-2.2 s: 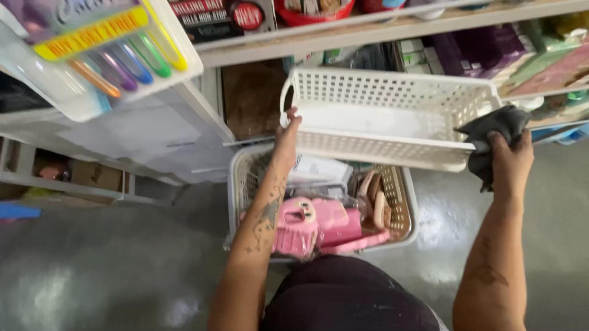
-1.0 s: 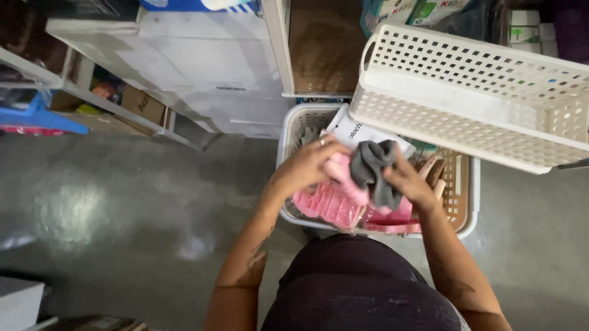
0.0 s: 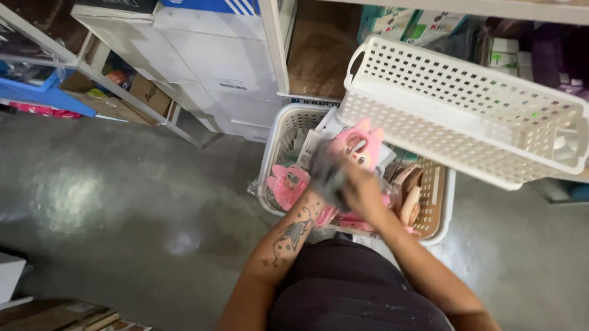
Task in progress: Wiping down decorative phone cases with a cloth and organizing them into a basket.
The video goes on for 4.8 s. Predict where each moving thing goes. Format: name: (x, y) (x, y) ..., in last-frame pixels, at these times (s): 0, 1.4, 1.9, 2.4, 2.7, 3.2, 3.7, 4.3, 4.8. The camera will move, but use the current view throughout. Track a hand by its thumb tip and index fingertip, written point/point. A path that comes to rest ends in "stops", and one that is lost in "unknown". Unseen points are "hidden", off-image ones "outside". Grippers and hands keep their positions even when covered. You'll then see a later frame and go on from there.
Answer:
dark gray cloth: (329, 175) (366, 120) (350, 114) (351, 156) (345, 111) (349, 112) (402, 116) (336, 154) (396, 119)
pink bunny phone case: (355, 152) (345, 143) (344, 138) (342, 131) (345, 154) (344, 157) (363, 151) (342, 90) (406, 78)
left hand: (349, 133)/(368, 126) (332, 104)/(358, 104) (332, 100)/(364, 104) (336, 112)/(359, 110) (345, 110)/(373, 114) (358, 132)/(372, 137) (352, 116)/(357, 104) (309, 79)/(324, 84) (385, 91)/(387, 59)
right hand: (340, 181)/(334, 159) (364, 131)/(386, 99) (346, 109)/(342, 129) (361, 168)/(345, 157) (343, 131)/(338, 103) (361, 123)/(349, 100) (389, 121)/(402, 107) (334, 166)/(337, 139) (413, 131)/(432, 98)

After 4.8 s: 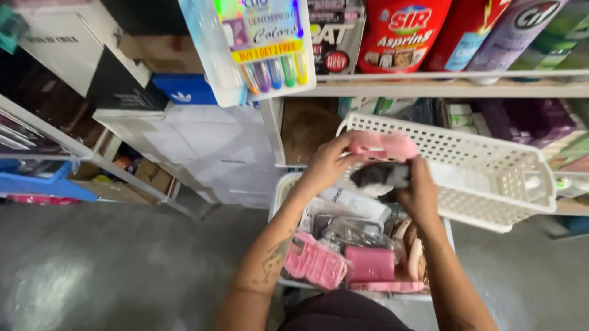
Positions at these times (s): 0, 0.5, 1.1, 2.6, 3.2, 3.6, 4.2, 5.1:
long white perforated basket: (444, 172) (452, 169) (467, 181) (442, 179) stops
dark gray cloth: (380, 177) (381, 169) (387, 189) (335, 229) (345, 232) (346, 224) (354, 238) (366, 245)
pink bunny phone case: (382, 146) (379, 121) (389, 134) (379, 138) stops
pink bunny phone case: (313, 261) (313, 261) (313, 261) (307, 246) (305, 213) (299, 224) (284, 180) (389, 201)
beige cartoon phone case: hidden hidden hidden (313, 237) (320, 208) (314, 215) (292, 213) (292, 213)
clear plastic wrapper: (313, 261) (313, 261) (313, 261) (306, 245) (303, 216) (297, 225) (283, 180) (387, 201)
left hand: (366, 159)/(363, 135) (367, 126)/(364, 111) (370, 139)/(377, 117) (299, 228)/(314, 223) (305, 199)/(308, 186) (305, 216)/(305, 211) (281, 190)/(279, 186) (362, 267)/(350, 264)
right hand: (397, 186)/(407, 159) (391, 185)/(404, 149) (408, 214)/(405, 192) (340, 218)/(349, 208) (344, 210)/(351, 195) (348, 215)/(358, 190) (349, 239)/(355, 224) (414, 196)/(422, 194)

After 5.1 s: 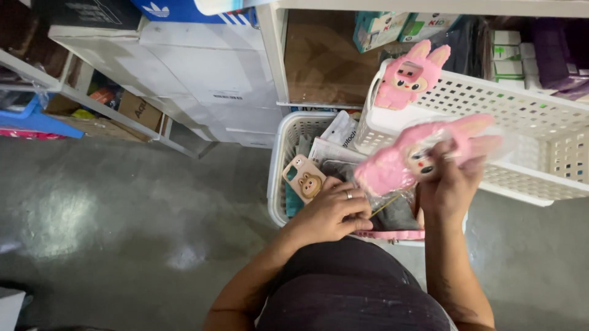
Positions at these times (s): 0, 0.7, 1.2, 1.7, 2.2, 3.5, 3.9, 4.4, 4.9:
pink bunny phone case: (416, 158) (416, 167) (380, 173) (386, 164) (371, 181) (366, 180) (359, 190) (381, 142) (283, 80)
clear plastic wrapper: (416, 158) (412, 172) (382, 174) (403, 163) (383, 161) (371, 181) (379, 182) (470, 111) (357, 166)
left hand: (373, 225)/(360, 221) (348, 184)/(344, 172) (368, 161)/(365, 157) (393, 165)/(392, 153) (384, 172)/(378, 114) (373, 154)/(368, 159) (395, 153)/(386, 159) (342, 149)/(347, 121) (248, 104)/(247, 91)
right hand: (439, 151)/(450, 149) (476, 152)/(478, 137) (427, 149)/(430, 156) (412, 160)/(420, 157) (418, 135)/(423, 135) (418, 152)/(419, 140) (406, 174)/(400, 157) (538, 171)/(552, 103) (357, 171)/(352, 165)

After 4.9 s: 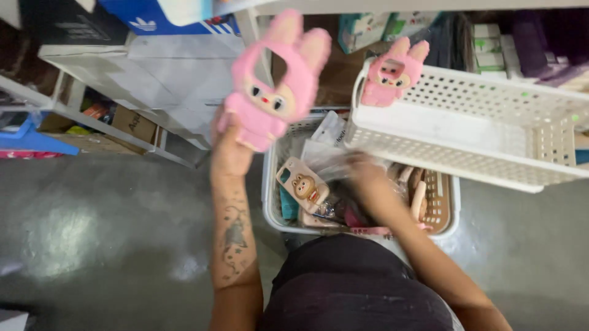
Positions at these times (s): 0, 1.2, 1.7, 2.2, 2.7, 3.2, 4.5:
dark gray cloth: (361, 204) (359, 145) (364, 168) (349, 148) (377, 158) (348, 195) (330, 193)
pink bunny phone case: (271, 87) (347, 161) (339, 195) (345, 167) (362, 143) (349, 161) (307, 149)
clear plastic wrapper: (345, 167) (315, 159) stops
left hand: (237, 113)/(236, 100) (332, 130)/(364, 108) (336, 141)/(366, 140) (341, 140)/(371, 110) (354, 141)/(352, 116) (322, 147)/(360, 125) (293, 115)/(295, 106)
right hand: (347, 172)/(343, 167) (367, 142)/(364, 117) (349, 155)/(358, 120) (361, 138)/(345, 121) (378, 161)/(383, 145) (353, 197)/(345, 179) (335, 205)/(331, 182)

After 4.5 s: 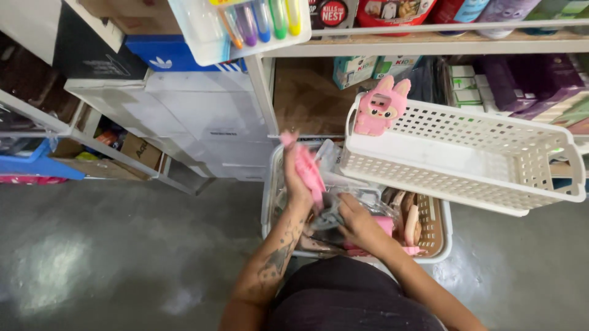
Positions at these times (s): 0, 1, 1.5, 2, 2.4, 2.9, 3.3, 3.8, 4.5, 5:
dark gray cloth: (329, 213) (418, 154) (408, 156) (414, 227) (463, 241) (445, 247) (459, 203) (390, 173) (333, 195) (365, 160)
pink bunny phone case: (306, 171) (385, 111) (381, 115) stops
pink bunny phone case: (382, 251) (382, 251) (382, 251) (382, 251) (382, 251) (402, 250) (392, 208) (352, 197) (344, 158) (345, 183)
clear plastic wrapper: (341, 188) (341, 188) (341, 188) (343, 196) (321, 181) (311, 164) (311, 164) (311, 164) hidden hidden
left hand: (293, 141)/(295, 133) (383, 110)/(382, 89) (376, 105)/(370, 98) (334, 222)/(353, 179) (317, 195)/(322, 174) (379, 263)/(381, 255) (370, 219)/(381, 199) (328, 174)/(378, 184) (319, 172)/(336, 163) (335, 198)/(325, 156)
right hand: (336, 225)/(330, 203) (397, 127)/(408, 113) (398, 133)/(410, 124) (386, 214)/(381, 199) (438, 218)/(454, 223) (426, 228)/(432, 224) (480, 189)/(468, 171) (385, 153)/(392, 137) (327, 226)/(313, 193) (369, 141)/(382, 122)

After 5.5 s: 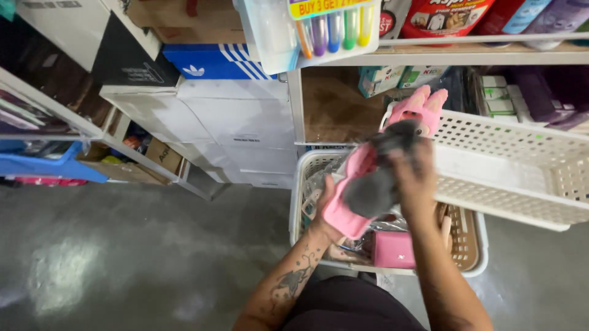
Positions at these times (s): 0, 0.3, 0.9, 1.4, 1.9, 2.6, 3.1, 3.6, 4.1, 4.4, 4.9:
dark gray cloth: (385, 173) (336, 230) (374, 193) (395, 150) (371, 185) (421, 157) (404, 154) (399, 188) (385, 202) (365, 189) (384, 180)
pink bunny phone case: (350, 191) (350, 169) (361, 170) (369, 186) (353, 166) (369, 171) (381, 186) (370, 167) (358, 167) (360, 165) (355, 168)
left hand: (340, 175)/(368, 164) (330, 157)/(355, 154) (341, 155)/(373, 154) (352, 171)/(375, 139) (326, 151)/(354, 133) (367, 178)/(360, 140) (371, 172)/(376, 156) (352, 160)/(357, 151) (340, 154)/(367, 153) (336, 149)/(366, 150) (331, 150)/(356, 135)
right hand: (394, 151)/(399, 137) (349, 226)/(342, 213) (371, 190)/(365, 177) (390, 147)/(390, 128) (373, 201)/(367, 171) (411, 168)/(417, 148) (407, 150)/(418, 118) (381, 185)/(409, 142) (377, 192)/(378, 168) (361, 210)/(356, 189) (388, 205)/(377, 190)

